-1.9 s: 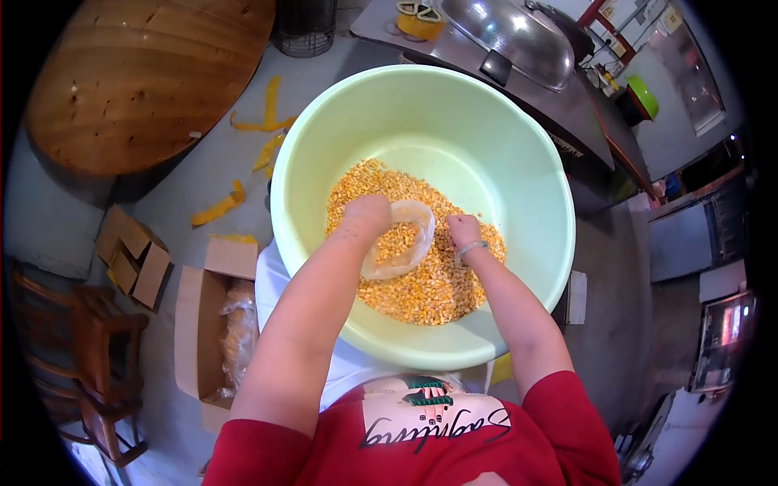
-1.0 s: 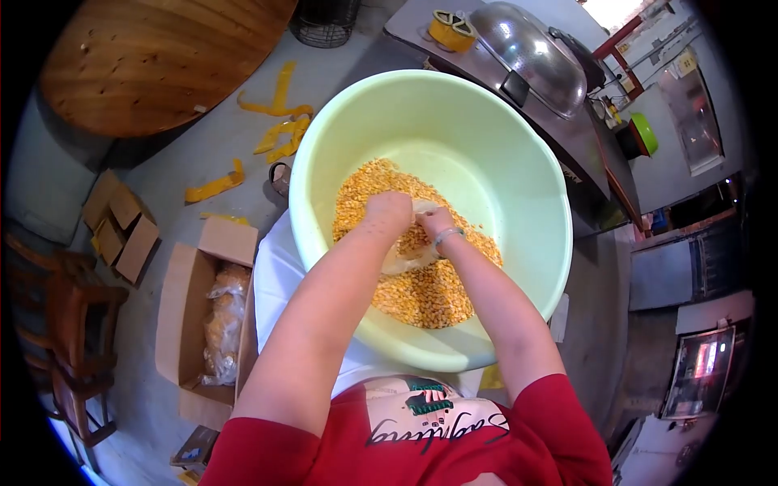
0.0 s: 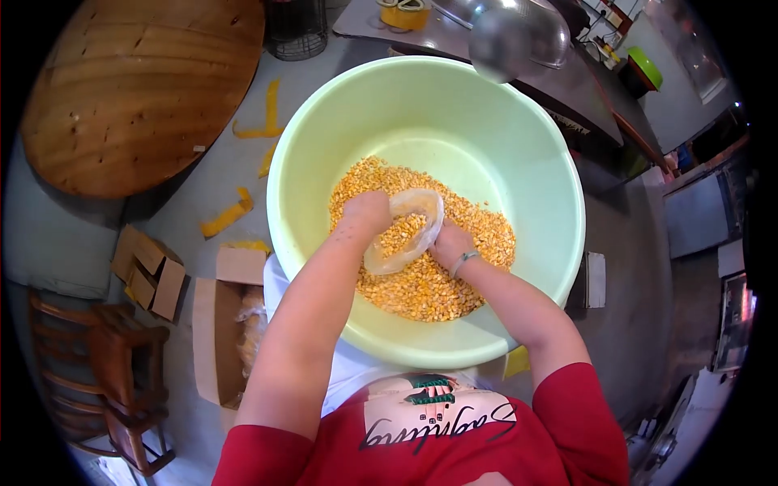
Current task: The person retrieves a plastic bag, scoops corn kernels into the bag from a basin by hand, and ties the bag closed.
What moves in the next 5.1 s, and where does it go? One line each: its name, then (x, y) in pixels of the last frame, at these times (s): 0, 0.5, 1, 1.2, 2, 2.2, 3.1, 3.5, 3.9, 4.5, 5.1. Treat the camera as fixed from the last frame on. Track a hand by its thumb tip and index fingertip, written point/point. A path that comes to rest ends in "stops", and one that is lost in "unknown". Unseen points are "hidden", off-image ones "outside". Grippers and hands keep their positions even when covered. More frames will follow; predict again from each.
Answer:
left hand: (386, 220)/(381, 213) (371, 227)/(370, 221) (368, 218)/(368, 212) (369, 218)/(366, 216) (380, 217)/(373, 209) (379, 217)/(373, 209) (378, 214)/(377, 210) (378, 211)/(377, 207) (382, 209)/(380, 203) (393, 220)/(390, 207) (404, 219)/(412, 206)
right hand: (427, 238)/(435, 235) (439, 218)/(441, 225) (377, 217)/(379, 224) (364, 227)/(368, 230) (442, 225)/(446, 219) (429, 231)/(435, 221) (441, 207)/(444, 223) (395, 203)/(405, 216) (398, 213)/(397, 210) (424, 212)/(427, 211) (430, 198)/(432, 188)

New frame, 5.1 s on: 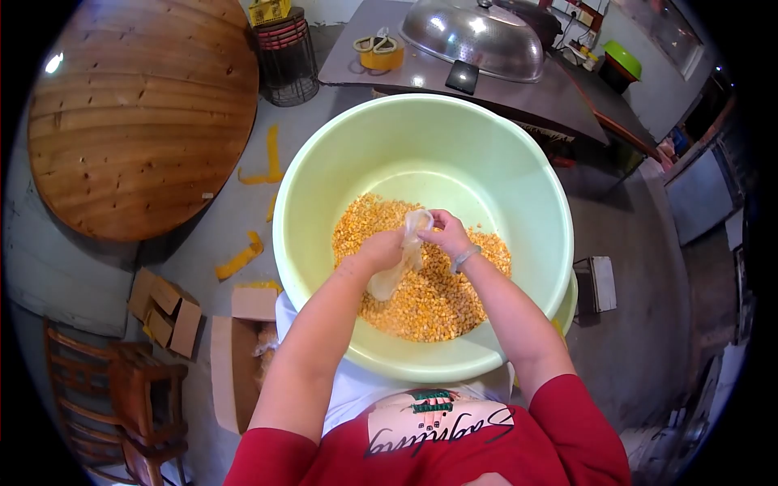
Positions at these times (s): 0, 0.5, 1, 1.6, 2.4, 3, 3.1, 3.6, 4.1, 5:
clear plastic bag of corn kernels: (399, 260) (396, 267) (401, 270) (401, 275) (406, 274) (402, 276) (402, 278) (405, 279) (403, 276) (417, 280)
left hand: (397, 249)/(404, 236) (395, 262)/(399, 255) (381, 269)/(382, 266) (386, 257)/(377, 259) (383, 244)/(380, 249) (381, 251)/(385, 246) (379, 249)/(384, 247) (386, 249)/(381, 242) (374, 254)/(372, 238) (423, 270)/(420, 257)
right hand: (419, 227)/(420, 218) (419, 223)/(408, 227) (413, 226)/(416, 241) (392, 248)/(385, 261) (401, 234)/(395, 239) (406, 251)/(393, 241) (406, 255)/(397, 252) (395, 271)/(394, 265) (395, 263)/(393, 264) (404, 252)/(399, 253)

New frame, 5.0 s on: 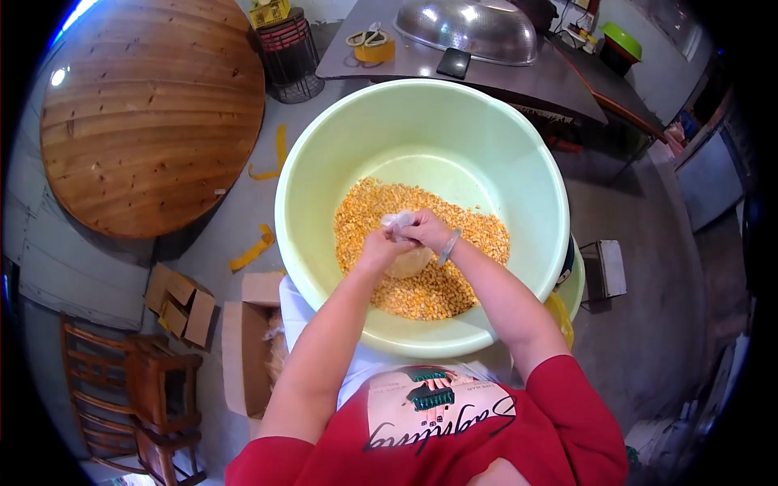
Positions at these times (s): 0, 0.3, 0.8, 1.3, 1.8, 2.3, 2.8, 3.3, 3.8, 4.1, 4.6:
left hand: (413, 245)/(412, 234) (403, 245)/(407, 237) (403, 229)/(402, 222) (393, 218)/(391, 219) (406, 237)/(408, 233) (407, 237)/(402, 218) (405, 241)/(403, 238) (406, 234)/(406, 231) (387, 223)/(387, 220) (383, 227)/(383, 225) (368, 224)/(372, 221)
right hand: (395, 229)/(390, 229) (401, 227)/(399, 235) (407, 219)/(401, 226) (400, 219)/(398, 225) (405, 219)/(400, 225) (405, 231)/(401, 225) (406, 234)/(401, 231) (409, 225)/(407, 221) (404, 223)/(399, 221) (408, 219)/(412, 223) (418, 235)/(423, 236)

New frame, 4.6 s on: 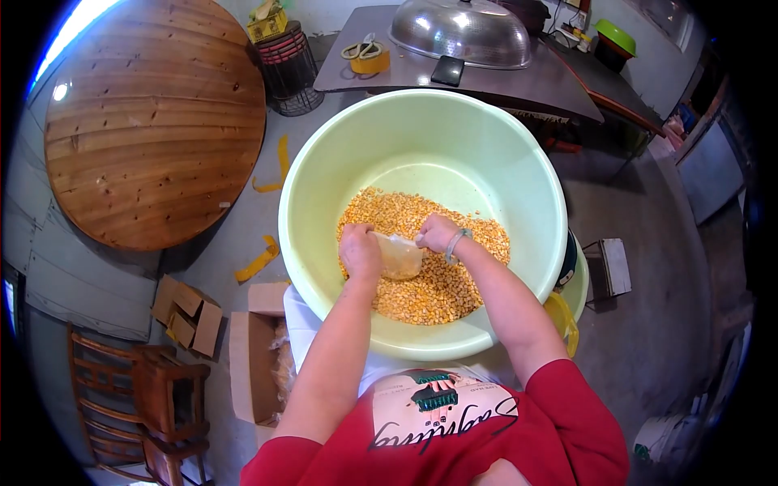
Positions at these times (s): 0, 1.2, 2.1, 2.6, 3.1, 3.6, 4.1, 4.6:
clear plastic bag of corn kernels: (399, 258) (399, 261) (363, 261) (349, 250) (169, 303) (248, 405) (274, 410) (272, 407)
left hand: (368, 233)/(372, 229) (410, 238)/(405, 230) (387, 234)/(387, 234) (374, 212)/(377, 210) (180, 271)/(181, 265) (256, 392)/(257, 391) (282, 401)/(283, 400) (294, 398)/(293, 400)
right hand: (417, 242)/(423, 242) (402, 229)/(402, 236) (422, 233)/(418, 225) (435, 288)/(425, 267) stops

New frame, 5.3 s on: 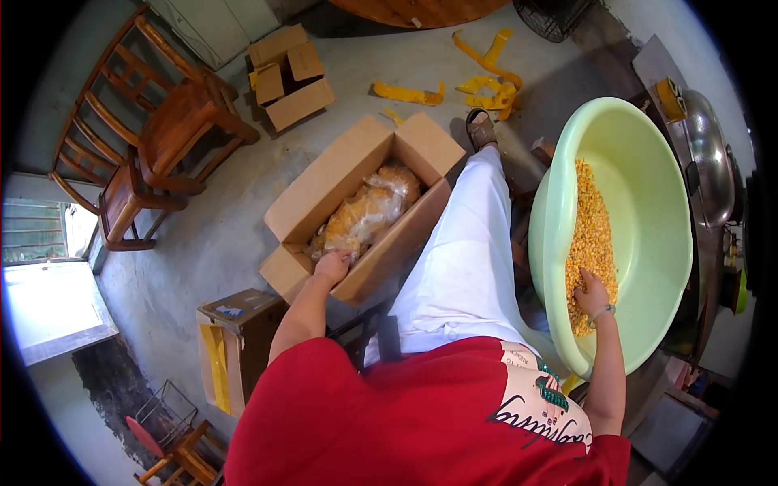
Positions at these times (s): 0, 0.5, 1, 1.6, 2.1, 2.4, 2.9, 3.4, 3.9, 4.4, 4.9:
left hand: (348, 260)/(350, 252) (358, 243)/(359, 235) (392, 217)/(385, 220) (414, 193)/(409, 191) (335, 245)/(339, 242) (347, 264)/(355, 255) (355, 243)/(358, 229) (376, 229)/(374, 220) (587, 255)/(602, 247) (593, 309)/(596, 295) (594, 329)/(600, 316)
right hand: (578, 292)/(583, 269) (578, 292)/(583, 269) (578, 291)/(583, 269) (579, 291)/(584, 269) (578, 290)/(582, 268) (579, 291)/(583, 269) (579, 290)/(583, 269) (582, 292)/(584, 272) (583, 298)/(582, 278) (610, 307)/(610, 289) (606, 387)/(607, 384)

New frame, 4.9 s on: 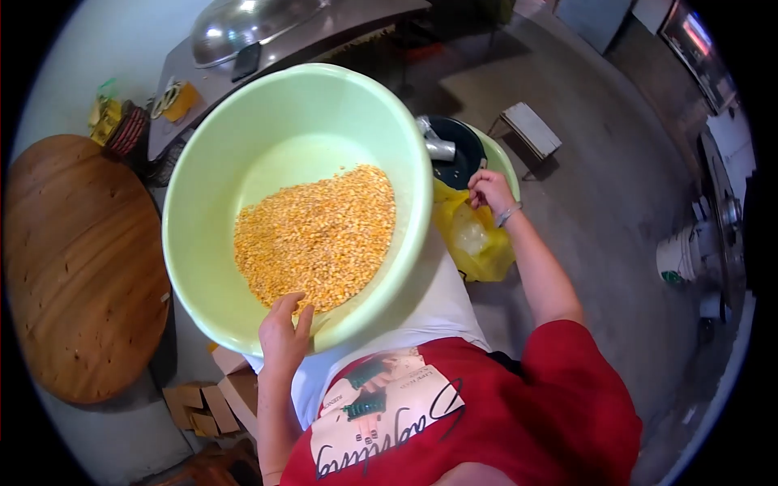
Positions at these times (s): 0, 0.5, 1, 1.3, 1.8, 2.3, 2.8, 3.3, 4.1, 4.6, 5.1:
empty clear plastic bag: (470, 236) (470, 236) (468, 235) (470, 235) (484, 224) (458, 135) (266, 253) (239, 283) (254, 268) (265, 241) (284, 240)
left hand: (313, 312)/(303, 298) (381, 301)/(372, 272) (372, 291)/(370, 278) (374, 290)/(373, 278) (368, 294)/(365, 286) (357, 302)/(356, 293) (263, 270)/(282, 256) (256, 278)/(249, 266) (244, 270)/(231, 266) (232, 263)/(234, 256) (264, 258)/(261, 257)
right hand: (474, 185)/(470, 186) (477, 255)/(470, 250) (459, 258)/(457, 258) (464, 259)/(466, 260) (495, 226)/(494, 223) (505, 157)/(502, 145) (285, 290)/(280, 293) (261, 284)/(254, 272) (247, 259)/(246, 254) (296, 210)/(296, 211) (307, 208)/(303, 208)

